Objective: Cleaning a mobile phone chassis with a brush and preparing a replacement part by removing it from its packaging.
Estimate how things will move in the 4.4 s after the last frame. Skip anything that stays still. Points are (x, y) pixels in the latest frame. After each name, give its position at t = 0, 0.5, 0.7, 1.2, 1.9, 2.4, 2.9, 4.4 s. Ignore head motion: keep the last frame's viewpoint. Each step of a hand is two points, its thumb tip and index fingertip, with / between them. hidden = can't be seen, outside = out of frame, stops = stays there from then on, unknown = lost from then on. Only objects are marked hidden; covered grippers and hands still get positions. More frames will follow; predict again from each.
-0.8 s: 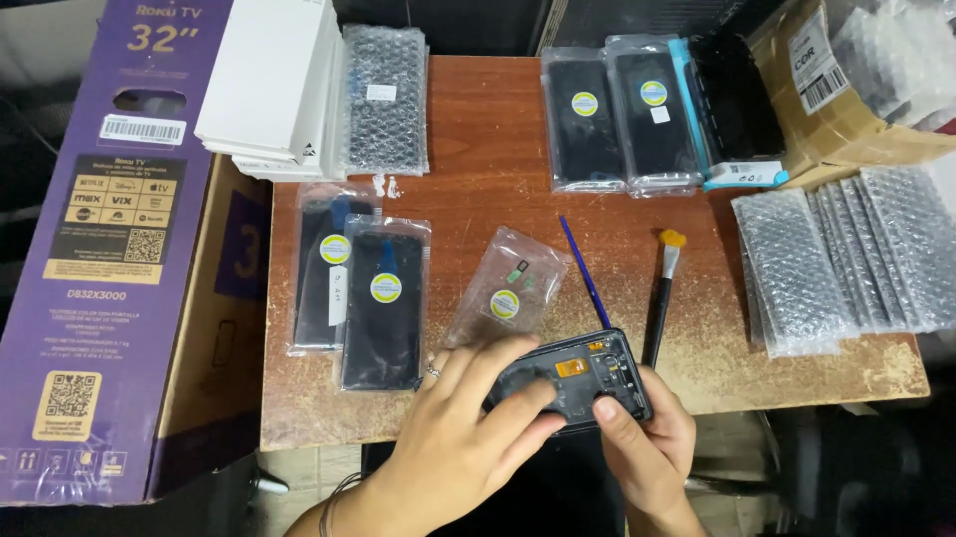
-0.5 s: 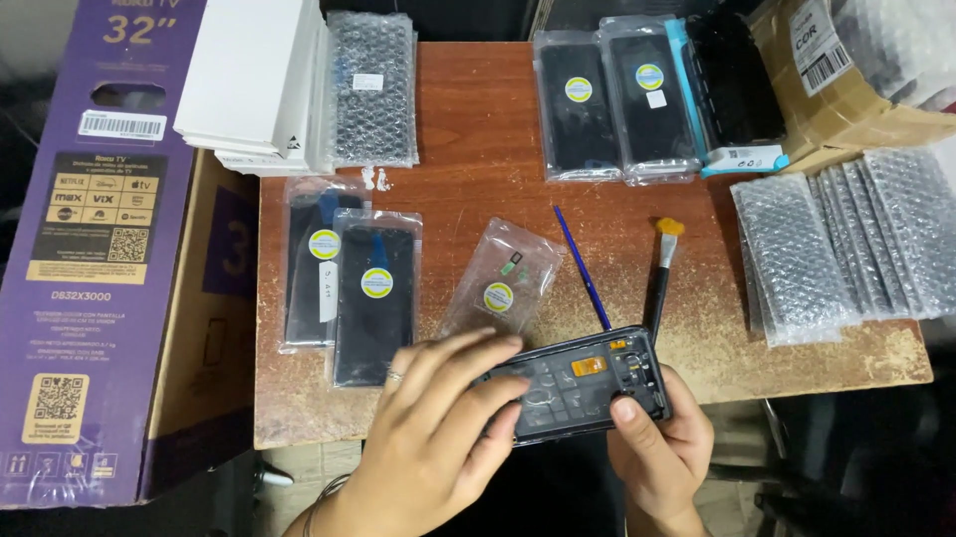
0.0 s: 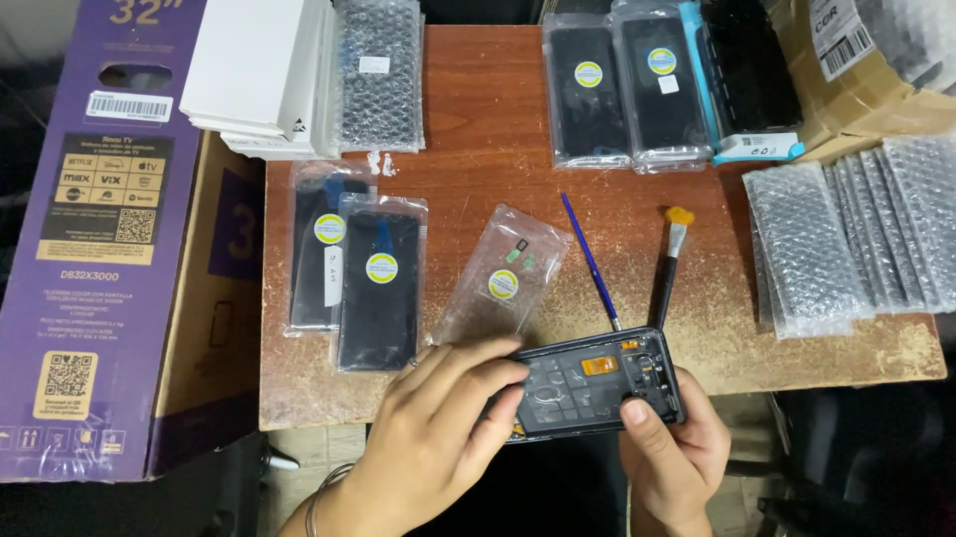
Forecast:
black phone chassis: (580, 388) (574, 392) (576, 393) (578, 394) (564, 392) (558, 393) (551, 404) (541, 377)
left hand: (519, 394)/(520, 372) (542, 399)/(528, 378) (550, 399)/(529, 380) (550, 399)/(538, 393) (534, 397)/(525, 395) (529, 400)/(524, 396) (518, 407)/(518, 403) (511, 443)/(482, 367)
right hand: (637, 404)/(638, 370) (628, 414)/(632, 377) (624, 416)/(630, 384) (624, 420)/(632, 383) (608, 422)/(618, 386) (603, 416)/(607, 381) (596, 424)/(602, 389) (620, 393)/(612, 341)

